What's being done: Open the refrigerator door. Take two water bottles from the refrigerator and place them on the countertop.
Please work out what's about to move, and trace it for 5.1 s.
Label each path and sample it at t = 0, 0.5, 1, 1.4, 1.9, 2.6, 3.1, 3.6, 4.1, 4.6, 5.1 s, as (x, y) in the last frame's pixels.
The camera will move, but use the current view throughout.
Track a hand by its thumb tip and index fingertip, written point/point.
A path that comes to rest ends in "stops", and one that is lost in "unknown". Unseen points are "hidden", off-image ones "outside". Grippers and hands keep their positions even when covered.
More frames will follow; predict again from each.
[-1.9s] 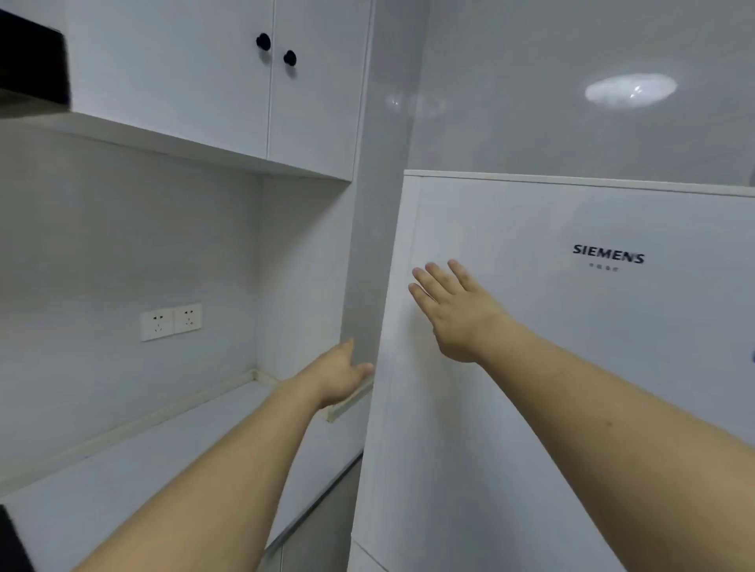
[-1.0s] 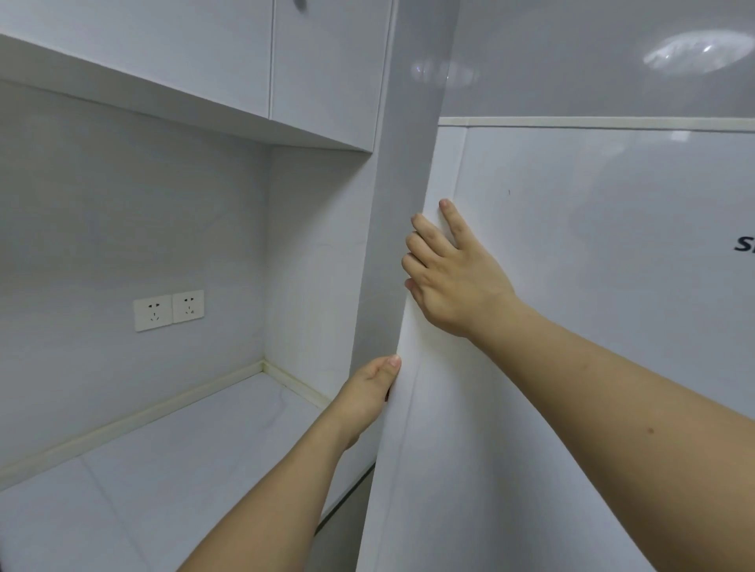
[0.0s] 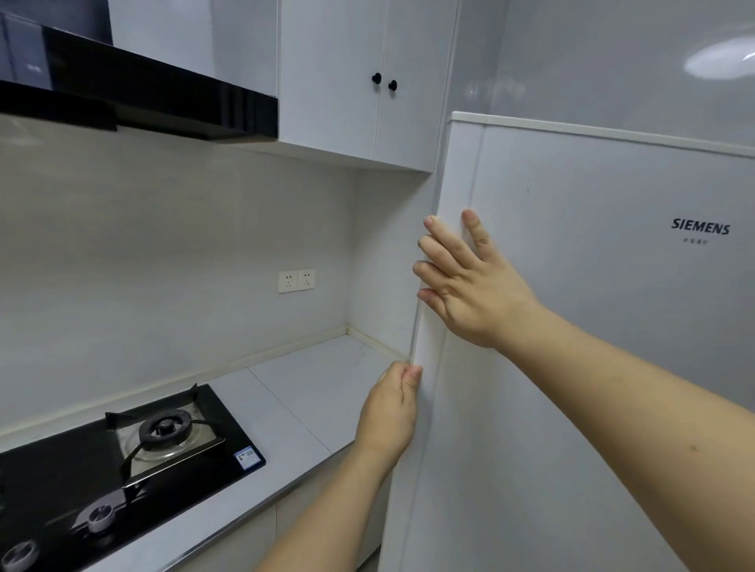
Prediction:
white refrigerator door: (578, 360) (617, 388) (723, 459) outside outside (748, 492) stops
left hand: (415, 362)/(415, 389) (436, 408)/(429, 437) outside outside unknown
right hand: (419, 283)/(435, 262) (436, 313)/(457, 281) outside/(712, 431) unknown

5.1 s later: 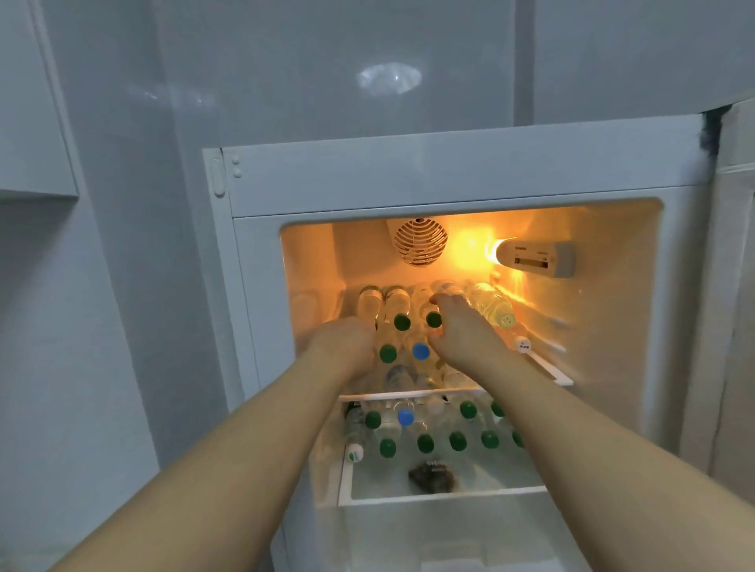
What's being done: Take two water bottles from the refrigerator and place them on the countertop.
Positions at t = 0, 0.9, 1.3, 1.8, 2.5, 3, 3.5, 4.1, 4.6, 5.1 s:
water bottle with green and white label: (369, 305) (369, 299) (371, 301) (371, 320) (268, 448) outside outside hidden hidden hidden
water bottle with green and white label: (399, 308) (396, 301) (398, 297) (404, 309) (379, 419) outside outside outside hidden hidden
left hand: (365, 345)/(366, 333) (368, 314)/(358, 310) (369, 313)/(363, 312) (368, 322)/(361, 315) (271, 374)/(225, 380) outside outside unknown
right hand: (431, 332)/(430, 298) (401, 320)/(396, 288) (401, 301)/(404, 288) (403, 305)/(407, 284) (361, 328)/(379, 320) (94, 558)/(131, 561) outside outside unknown

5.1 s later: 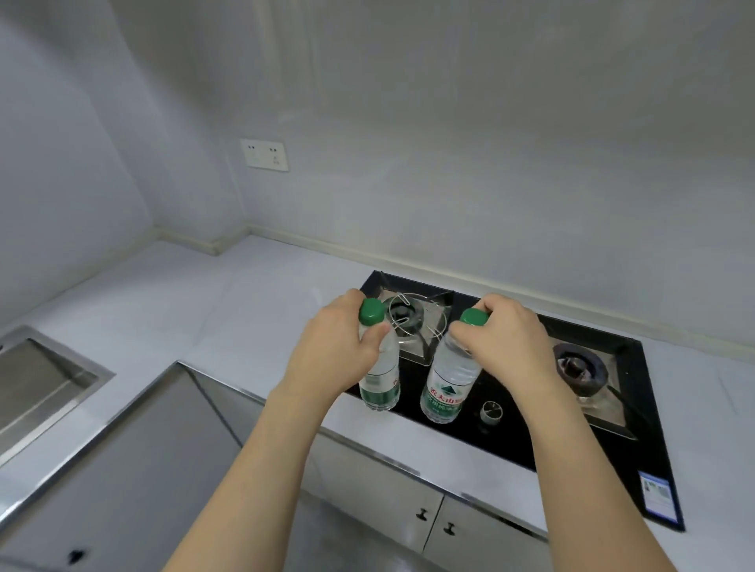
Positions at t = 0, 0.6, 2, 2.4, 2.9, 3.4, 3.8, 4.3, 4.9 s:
water bottle with green and white label: (379, 363) (270, 329) (135, 245) (120, 235) (126, 230) (127, 225) (127, 225) (119, 222) (119, 222)
water bottle with green and white label: (452, 373) (324, 320) (154, 226) (132, 213) (131, 209) (128, 206) (133, 208) (130, 201) (130, 201)
left hand: (385, 318)/(366, 314) (264, 287)/(248, 287) (119, 216)/(112, 216) (103, 210)/(97, 210) (109, 207)/(105, 208) (110, 200)/(105, 201) (112, 202)/(110, 200) (125, 192)/(121, 182) (224, 197)/(229, 187)
right hand: (455, 330)/(470, 329) (320, 287)/(331, 284) (153, 211)/(161, 209) (129, 199)/(139, 198) (126, 197)/(134, 195) (124, 194)/(132, 192) (125, 198)/(136, 197) (158, 200)/(170, 192) (247, 209)/(263, 198)

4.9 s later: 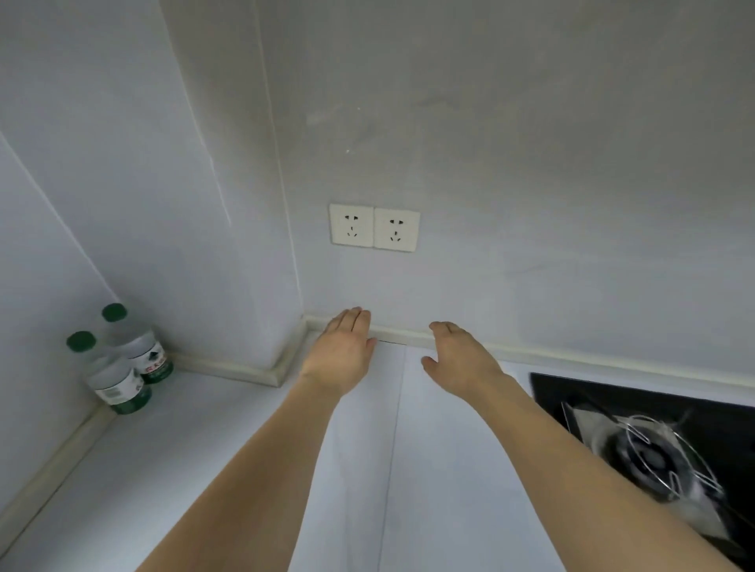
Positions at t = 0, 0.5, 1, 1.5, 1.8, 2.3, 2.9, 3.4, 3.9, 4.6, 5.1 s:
left hand: (373, 331)/(365, 303) (663, 410)/(648, 368) outside unknown
right hand: (426, 352)/(435, 321) (745, 477)/(750, 435) outside unknown

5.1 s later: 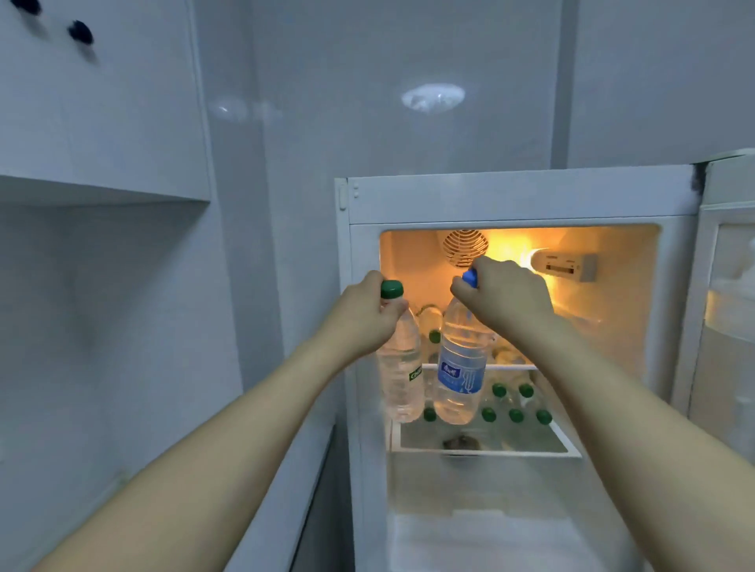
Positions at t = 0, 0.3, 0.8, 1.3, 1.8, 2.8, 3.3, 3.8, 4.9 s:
clear green-capped water bottle: (400, 357) (300, 461) outside hidden hidden hidden hidden hidden hidden
blue-capped water bottle with blue label: (462, 354) (387, 466) outside outside hidden hidden hidden hidden hidden
left hand: (403, 296)/(389, 292) (300, 387)/(285, 385) outside unknown
right hand: (463, 275)/(480, 281) (373, 372)/(393, 379) (185, 564)/(204, 552) outside unknown

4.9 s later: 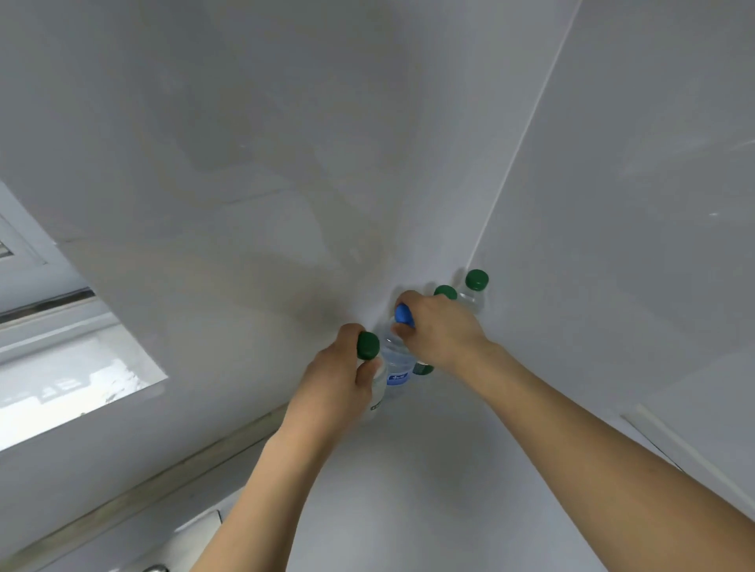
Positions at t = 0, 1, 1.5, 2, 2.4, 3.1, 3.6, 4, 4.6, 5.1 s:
clear green-capped water bottle: (373, 377) (363, 357) (363, 357) hidden hidden hidden hidden hidden hidden hidden
blue-capped water bottle with blue label: (399, 351) (404, 334) (404, 334) hidden hidden hidden hidden hidden hidden hidden
left hand: (367, 353)/(362, 340) (446, 373)/(448, 337) outside unknown
right hand: (397, 319)/(405, 309) (541, 401)/(562, 345) outside unknown

